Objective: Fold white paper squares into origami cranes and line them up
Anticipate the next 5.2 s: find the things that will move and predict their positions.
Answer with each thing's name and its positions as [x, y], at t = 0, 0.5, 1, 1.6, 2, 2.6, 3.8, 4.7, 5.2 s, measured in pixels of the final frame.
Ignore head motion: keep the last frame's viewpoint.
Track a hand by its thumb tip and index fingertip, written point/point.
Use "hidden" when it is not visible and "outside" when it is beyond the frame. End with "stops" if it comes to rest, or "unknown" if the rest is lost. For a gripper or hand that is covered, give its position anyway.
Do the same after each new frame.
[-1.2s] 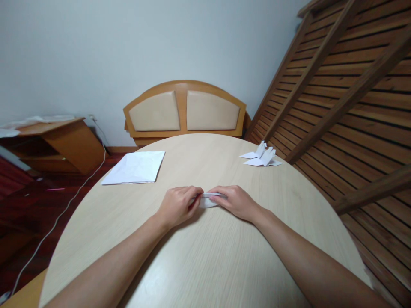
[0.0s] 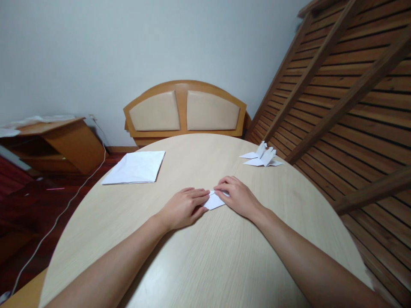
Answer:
white paper origami crane: [211, 200] [210, 198] [210, 197] [209, 187] [205, 188] [208, 186] [208, 191] [210, 203] [210, 203]
left hand: [207, 209]/[214, 198] [205, 204]/[209, 204] [200, 203]/[211, 203] [202, 213]/[208, 190] [204, 213]/[201, 194] [204, 207]/[207, 189] [206, 204]/[210, 196] [202, 207]/[211, 196] [202, 211]/[209, 197]
right hand: [216, 191]/[213, 192] [211, 208]/[211, 204] [215, 197]/[210, 200] [204, 221]/[203, 188] [204, 220]/[204, 188] [210, 210]/[205, 187] [212, 197]/[207, 189] [218, 201]/[208, 196] [217, 201]/[210, 197]

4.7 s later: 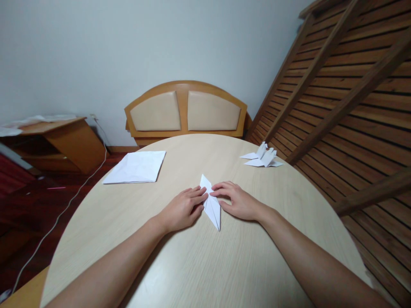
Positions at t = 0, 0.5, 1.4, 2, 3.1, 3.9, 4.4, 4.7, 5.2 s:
white paper origami crane: [211, 203] [211, 203] [216, 208] [215, 207] [211, 204] [212, 186] [215, 183] [216, 186] [206, 188]
left hand: [202, 207]/[212, 196] [202, 210]/[210, 197] [209, 207]/[212, 208] [211, 207]/[211, 207] [206, 202]/[205, 203] [199, 193]/[199, 193] [202, 194]/[203, 194] [202, 196]/[205, 195] [201, 197]/[206, 194]
right hand: [218, 201]/[208, 196] [217, 201]/[210, 197] [214, 198]/[215, 198] [214, 200]/[209, 198] [212, 201]/[210, 202] [210, 194]/[223, 166] [206, 197]/[204, 194] [213, 192]/[210, 189] [212, 192]/[210, 192]

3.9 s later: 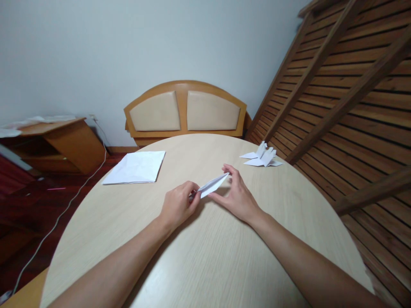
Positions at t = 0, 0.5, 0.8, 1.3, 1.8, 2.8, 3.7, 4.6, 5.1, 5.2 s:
white paper origami crane: [211, 187] [215, 183] [215, 186] [205, 188] [209, 191] [209, 197] [209, 193] stops
left hand: [198, 193]/[198, 193] [201, 194]/[202, 195] [201, 196]/[204, 195] [200, 197]/[205, 194] [207, 193]/[208, 185] [210, 191]/[205, 187] [208, 193]/[201, 188] [205, 194]/[209, 194] [204, 191]/[207, 191] [207, 192]/[208, 191]
right hand: [209, 194]/[222, 166] [205, 197]/[203, 194] [212, 192]/[209, 190] [211, 192]/[209, 192] [211, 191]/[212, 184] [209, 194]/[214, 187] [210, 191]/[218, 187] [214, 194]/[210, 195] [211, 197]/[207, 192] [211, 196]/[209, 191]

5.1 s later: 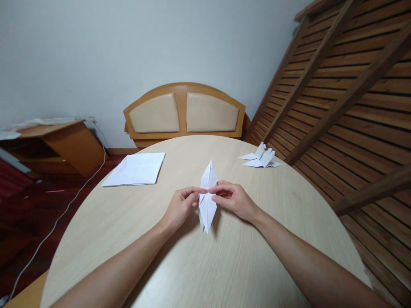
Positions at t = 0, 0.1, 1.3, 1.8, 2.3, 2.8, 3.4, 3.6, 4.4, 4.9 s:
white paper origami crane: [208, 196] [208, 195] [207, 181] [208, 189] [209, 194] [208, 192] [209, 191] [211, 194] [210, 190] [210, 196]
left hand: [204, 193]/[207, 193] [207, 194]/[207, 193] [201, 193]/[206, 189] [202, 196]/[208, 194] [204, 195]/[208, 193] [208, 193]/[205, 190] [207, 194]/[200, 197] [211, 198]/[208, 203] [209, 196]/[211, 202] [208, 197]/[208, 203]
right hand: [211, 199]/[207, 193] [211, 198]/[208, 192] [215, 192]/[211, 189] [212, 196]/[211, 197] [212, 196]/[207, 194] [210, 195]/[207, 188] [215, 186]/[215, 181] [216, 184]/[216, 182] [211, 191]/[211, 188] [210, 196]/[208, 193]

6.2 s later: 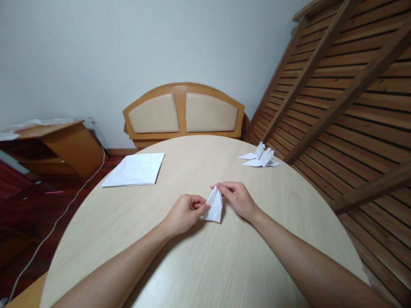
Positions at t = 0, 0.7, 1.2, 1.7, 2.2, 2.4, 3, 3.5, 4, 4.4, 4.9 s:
white paper origami crane: [214, 206] [208, 188] [207, 187] [207, 191] stops
left hand: [213, 207]/[209, 213] [206, 196]/[197, 190] [205, 196]/[200, 193] [201, 196]/[204, 196] [205, 196]/[205, 195] [205, 198]/[203, 196] [204, 196]/[198, 190] [204, 195]/[202, 185] [203, 195]/[205, 186] [201, 194]/[203, 187] [201, 193]/[205, 193]
right hand: [215, 184]/[210, 192] [210, 193]/[213, 184] [210, 195]/[215, 187] [214, 196]/[210, 197] [214, 196]/[209, 199] [212, 195]/[208, 197] [210, 197]/[218, 188] [212, 195]/[213, 182] [211, 195]/[210, 191] [211, 194]/[206, 189] [211, 195]/[205, 192]

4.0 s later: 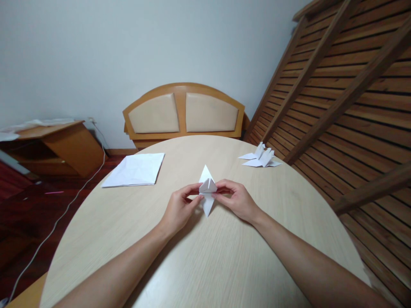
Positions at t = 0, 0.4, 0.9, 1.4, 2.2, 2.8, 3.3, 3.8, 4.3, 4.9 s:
white paper origami crane: [207, 191] [206, 190] [205, 192] [208, 193] [207, 192] [208, 190] [207, 196] [207, 196] [209, 202] [206, 209]
left hand: [203, 195]/[205, 186] [201, 194]/[204, 187] [201, 193]/[205, 193] [203, 193]/[205, 196] [203, 193]/[203, 196] [202, 194]/[203, 186] [203, 194]/[199, 186] [204, 196]/[207, 193] [199, 203]/[206, 200] [206, 195]/[207, 196]

